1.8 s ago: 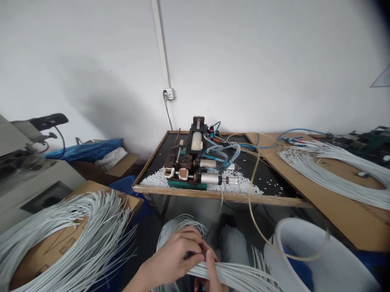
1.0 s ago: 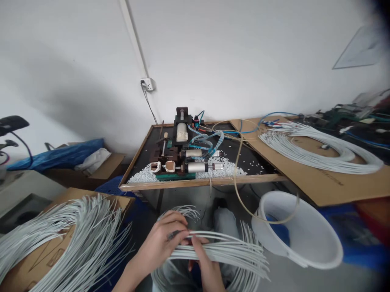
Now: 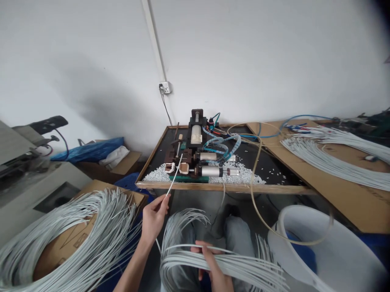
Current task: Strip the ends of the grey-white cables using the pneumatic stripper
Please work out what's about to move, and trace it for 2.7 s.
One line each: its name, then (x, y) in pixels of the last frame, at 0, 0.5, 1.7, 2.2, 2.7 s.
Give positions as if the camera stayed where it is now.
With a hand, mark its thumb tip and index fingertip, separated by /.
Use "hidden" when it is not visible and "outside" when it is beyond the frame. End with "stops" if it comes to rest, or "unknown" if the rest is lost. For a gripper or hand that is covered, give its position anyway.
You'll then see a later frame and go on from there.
single grey-white cable: (166, 197) (160, 179) (170, 187) (167, 184) (202, 247)
left hand: (170, 197)/(170, 195) (164, 173)/(171, 171) (173, 184)/(176, 187) (169, 185)/(171, 184) unknown
right hand: (204, 243)/(197, 242) (206, 242)/(199, 241) (204, 242)/(197, 242) (204, 242)/(197, 242) (204, 241)/(199, 254)

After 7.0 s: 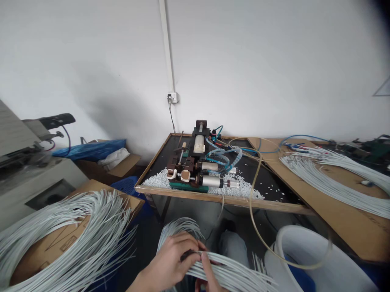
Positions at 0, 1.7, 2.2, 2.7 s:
single grey-white cable: hidden (171, 191) (172, 190) (188, 230)
left hand: (202, 255)/(207, 260) (175, 189)/(177, 196) (175, 189)/(177, 197) (202, 246)/(205, 255)

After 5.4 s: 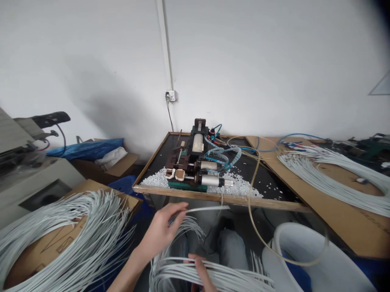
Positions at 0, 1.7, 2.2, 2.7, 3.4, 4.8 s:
single grey-white cable: hidden (171, 189) (170, 188) (180, 202) hidden hidden
left hand: (184, 213)/(189, 210) (174, 188)/(176, 193) (175, 187)/(177, 194) (179, 205)/(184, 205) (200, 261)/(201, 267) (172, 187)/(173, 191)

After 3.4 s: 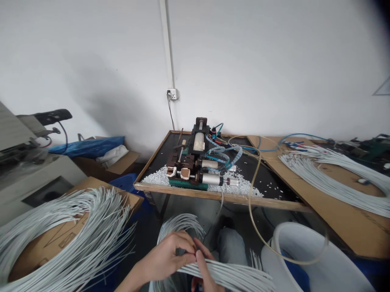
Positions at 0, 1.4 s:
left hand: (200, 258)/(201, 263) (173, 185)/(174, 189)

